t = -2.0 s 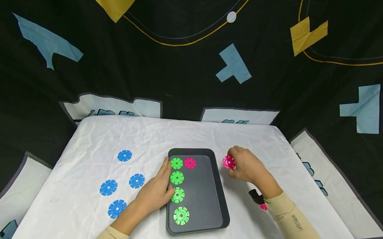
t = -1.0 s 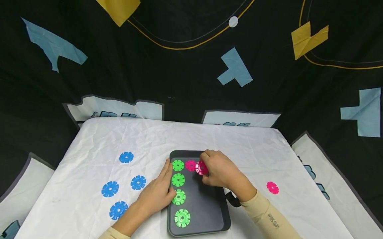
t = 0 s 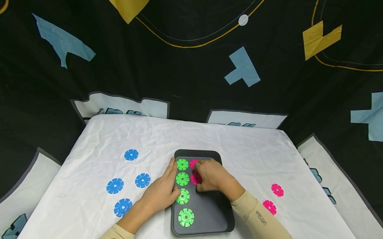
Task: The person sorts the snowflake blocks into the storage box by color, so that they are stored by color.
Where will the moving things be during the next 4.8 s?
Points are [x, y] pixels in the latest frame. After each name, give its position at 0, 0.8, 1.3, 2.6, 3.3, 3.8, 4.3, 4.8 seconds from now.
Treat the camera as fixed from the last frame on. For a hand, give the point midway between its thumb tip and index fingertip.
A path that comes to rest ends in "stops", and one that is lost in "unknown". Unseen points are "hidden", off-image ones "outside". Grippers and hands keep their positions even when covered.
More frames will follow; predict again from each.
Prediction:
pink snowflake block: [269, 208] [269, 208] hidden hidden [270, 207] [269, 208] [265, 206] [252, 193]
right hand: [193, 178] [199, 173] [211, 170] [247, 187] [264, 209] [261, 209] [258, 205] [246, 192]

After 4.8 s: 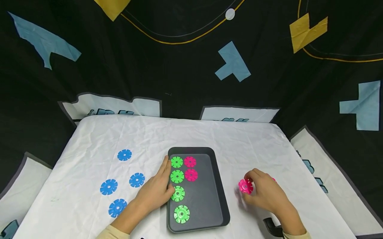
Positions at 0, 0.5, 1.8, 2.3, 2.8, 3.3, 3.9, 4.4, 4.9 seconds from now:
pink snowflake block: [246, 187] [225, 181] [191, 191] stops
right hand: [240, 186] [220, 181] [187, 189] [192, 188] [217, 175] [238, 172] [259, 177] [266, 182] [264, 183]

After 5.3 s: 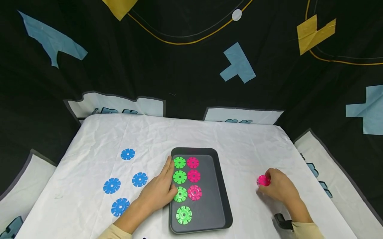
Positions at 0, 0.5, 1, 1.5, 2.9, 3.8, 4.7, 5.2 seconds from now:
pink snowflake block: [263, 181] [246, 177] [219, 189] [200, 213] [196, 214] stops
right hand: [257, 182] [240, 178] [215, 189] [194, 209] [213, 172] stops

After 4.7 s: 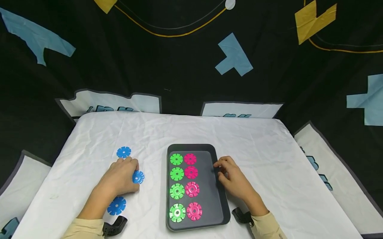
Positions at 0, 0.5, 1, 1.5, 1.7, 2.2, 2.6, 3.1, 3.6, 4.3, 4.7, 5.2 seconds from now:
blue snowflake block: [138, 177] [142, 177] [147, 169] [165, 163] [173, 161] [190, 157] [203, 158] stops
left hand: [134, 179] [140, 177] [146, 168] [165, 161] [172, 160] [191, 156] [202, 157] [202, 158] [201, 148] [156, 141] [128, 143] [122, 152]

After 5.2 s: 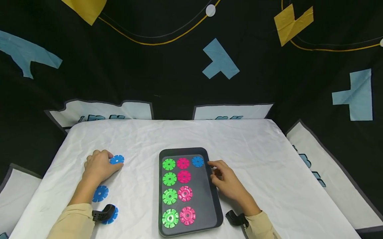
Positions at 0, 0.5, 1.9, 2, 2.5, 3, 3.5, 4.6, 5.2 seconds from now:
blue snowflake block: [117, 160] [123, 159] [166, 161] [170, 161] [197, 163] [200, 174] stops
left hand: [114, 161] [120, 158] [163, 160] [168, 160] [192, 166] [196, 176] [196, 173] [148, 155] [109, 180]

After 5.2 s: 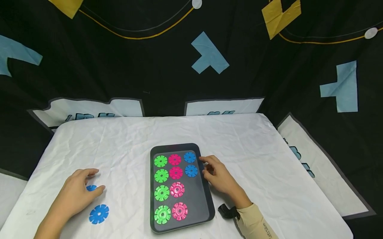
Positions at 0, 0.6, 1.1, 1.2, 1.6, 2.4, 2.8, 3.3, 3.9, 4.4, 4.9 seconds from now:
blue snowflake block: [90, 191] [88, 193] [92, 192] [93, 191] [93, 190] [121, 179] [144, 172] [168, 167] [190, 177] [194, 184] [195, 186]
left hand: [99, 179] [90, 190] [93, 191] [94, 190] [94, 189] [121, 178] [143, 172] [166, 166] [188, 178] [190, 184] [190, 186]

